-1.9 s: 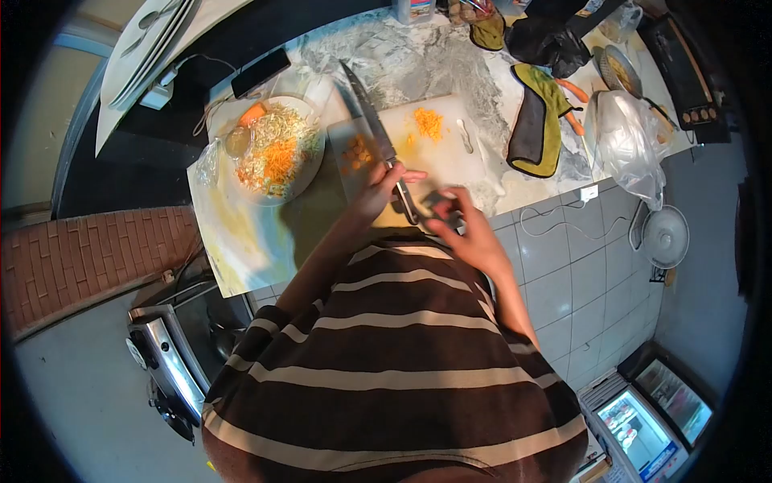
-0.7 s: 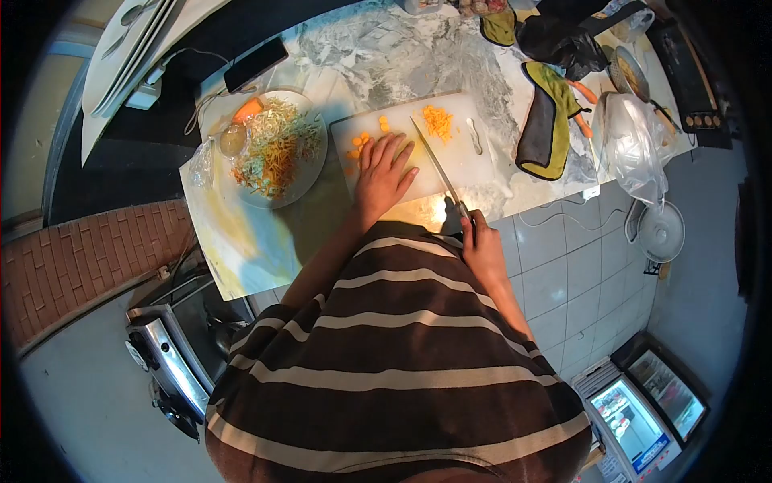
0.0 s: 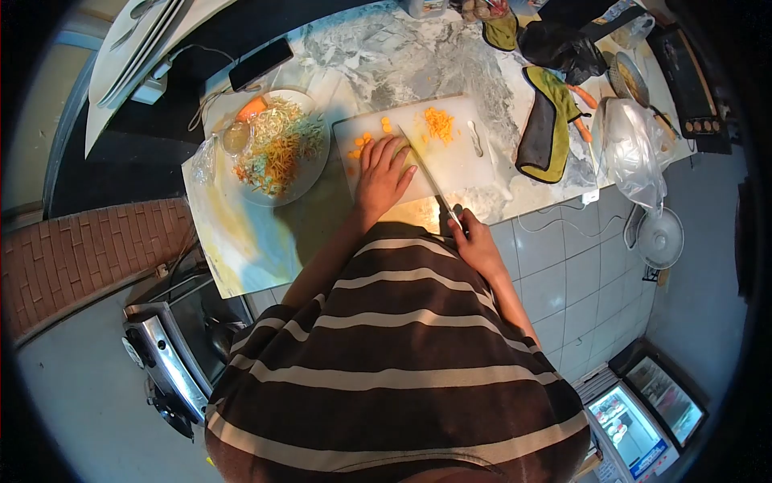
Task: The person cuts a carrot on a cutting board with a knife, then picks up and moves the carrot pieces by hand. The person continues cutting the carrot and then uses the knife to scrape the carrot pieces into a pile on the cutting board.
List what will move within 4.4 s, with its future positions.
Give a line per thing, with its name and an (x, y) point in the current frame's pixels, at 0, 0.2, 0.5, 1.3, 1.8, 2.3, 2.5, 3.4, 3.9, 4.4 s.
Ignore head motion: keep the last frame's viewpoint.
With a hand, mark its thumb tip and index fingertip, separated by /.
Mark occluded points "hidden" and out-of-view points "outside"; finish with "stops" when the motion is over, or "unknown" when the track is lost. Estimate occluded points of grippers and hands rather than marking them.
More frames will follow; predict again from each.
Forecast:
long kitchen knife with black handle: (435, 187) (437, 182) (440, 180) (436, 183) (433, 182) (432, 180) (432, 177) (443, 166) (450, 163) (466, 162)
small bunch of carrot slices: (408, 152) (410, 152) (410, 150) (406, 151) (406, 150) (404, 149) (406, 149) (401, 139) (417, 135) (420, 125)
left hand: (412, 166)/(408, 145) (411, 166)/(408, 145) (412, 165)/(410, 145) (411, 165)/(411, 146) (411, 164)/(408, 146) (409, 162)/(405, 144) (410, 163)/(406, 143) (406, 133)/(404, 124) (419, 123)/(423, 121) (429, 122)/(423, 112)
right hand: (453, 214)/(460, 219) (455, 209)/(460, 218) (457, 208)/(463, 217) (451, 213)/(459, 220) (447, 213)/(455, 221) (446, 209)/(453, 218) (446, 203)/(451, 211) (461, 192)/(454, 207) (468, 194)/(459, 211) (481, 188)/(471, 203)

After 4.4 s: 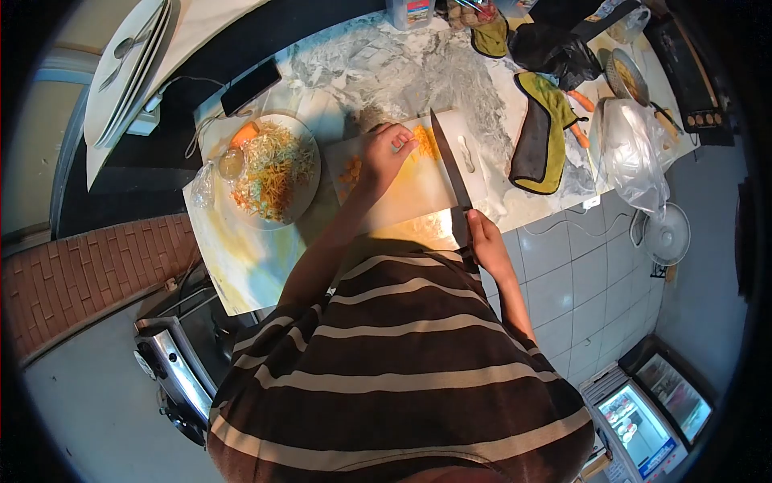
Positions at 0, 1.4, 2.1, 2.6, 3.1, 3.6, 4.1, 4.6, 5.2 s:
long kitchen knife with black handle: (456, 181) (437, 196) (433, 198) stops
small bunch of carrot slices: (408, 145) (404, 167) (404, 167) (404, 167) (400, 165) (402, 165) (399, 165) stops
left hand: (416, 142)/(410, 131) (404, 184)/(403, 164) unknown
right hand: (471, 208)/(463, 221) (454, 222)/(461, 227) (451, 226)/(461, 229) (448, 228)/(460, 232) (442, 229)/(454, 231) (448, 225)/(447, 234) (447, 226)/(456, 230) stops

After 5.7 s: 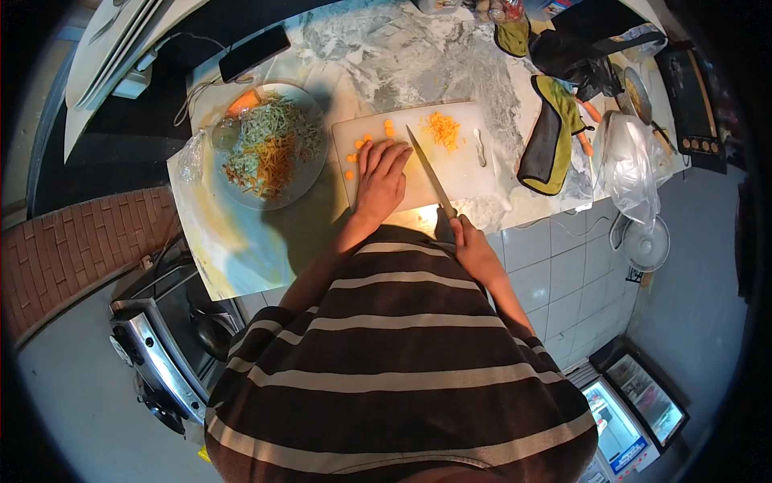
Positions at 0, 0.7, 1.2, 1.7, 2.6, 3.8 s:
long kitchen knife with black handle: (438, 188) (443, 183) (451, 180) (459, 179) (445, 196) (440, 196)
left hand: (398, 169)/(408, 147) (404, 166)/(406, 146) (419, 155)/(423, 129) (416, 133)/(422, 120) (403, 180)/(411, 162) (408, 180)/(411, 155)
right hand: (453, 217)/(458, 222) (458, 211)/(446, 225) (469, 210)/(462, 232) (474, 209)/(468, 232) (464, 224)/(464, 229) (453, 226)/(465, 229)

